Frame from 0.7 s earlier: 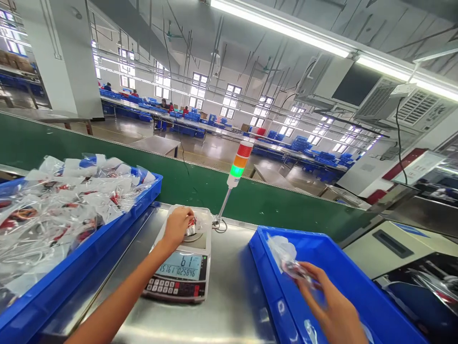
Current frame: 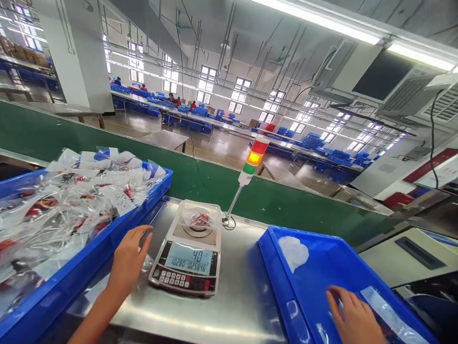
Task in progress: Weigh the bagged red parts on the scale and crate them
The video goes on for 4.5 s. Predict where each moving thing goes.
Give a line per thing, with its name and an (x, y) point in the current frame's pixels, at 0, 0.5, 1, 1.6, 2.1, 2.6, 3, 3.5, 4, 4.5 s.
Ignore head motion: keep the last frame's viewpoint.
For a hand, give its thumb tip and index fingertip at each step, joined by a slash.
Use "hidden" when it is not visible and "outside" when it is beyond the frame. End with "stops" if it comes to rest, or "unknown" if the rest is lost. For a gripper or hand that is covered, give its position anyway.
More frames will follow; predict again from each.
clear bag of red parts: hidden (351, 340) (322, 291) (200, 219) (200, 219) (204, 216) (199, 205) (81, 206) hidden hidden
clear bag of red parts: hidden hidden hidden hidden hidden (349, 343) (269, 230) (201, 219) (201, 219) (204, 222)
clear bag of red parts: hidden (360, 322) (360, 322) (360, 322) (360, 322) (360, 322) (360, 322) (360, 322) (355, 322) (347, 332)
left hand: (151, 235)/(153, 230) (210, 211)/(211, 209) (204, 211)/(205, 215) (100, 201)/(100, 202) (188, 210)/(190, 201) (207, 218)/(208, 215) (197, 206)/(198, 206) (91, 204)/(87, 199) (176, 212)/(178, 205) (205, 227)/(210, 222)

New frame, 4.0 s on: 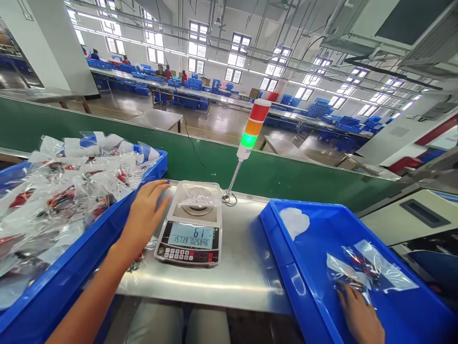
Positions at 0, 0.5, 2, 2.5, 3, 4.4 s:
clear bag of red parts: (348, 276) (341, 285) (197, 198) (197, 198) (204, 197) hidden
clear bag of red parts: (377, 267) (377, 267) (377, 267) (349, 268) (319, 224) (196, 199)
clear bag of red parts: hidden hidden hidden hidden (361, 279) (335, 267)
left hand: (167, 194)/(170, 187) (203, 206)/(207, 201) (129, 189)/(126, 183) (191, 199)/(192, 199) (205, 198)/(206, 200) (186, 194)/(188, 187)
right hand: (338, 289)/(332, 283) (344, 290)/(337, 292) (327, 276)/(329, 269) (321, 274)/(318, 266) (311, 232)/(307, 221) (336, 270)/(330, 263)

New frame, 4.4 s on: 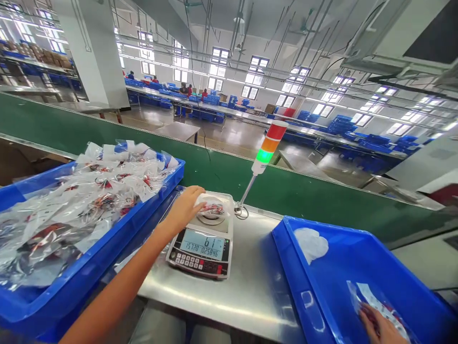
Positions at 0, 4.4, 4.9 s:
clear bag of red parts: hidden (361, 300) (375, 303)
left hand: (202, 202)/(204, 196) (145, 186)/(152, 181) unknown

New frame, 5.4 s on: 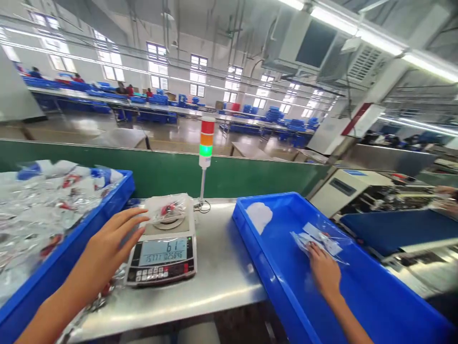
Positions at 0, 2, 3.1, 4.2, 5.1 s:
clear bag of red parts: (306, 244) (175, 208) (65, 151) hidden hidden
clear bag of red parts: hidden hidden (160, 216) (167, 210) (151, 188)
clear bag of red parts: hidden hidden (293, 233) (305, 234) (235, 195)
left hand: (137, 234)/(148, 224) (172, 203)/(175, 201) (69, 147)/(71, 145) (160, 216)/(161, 212) (142, 190)/(145, 192)

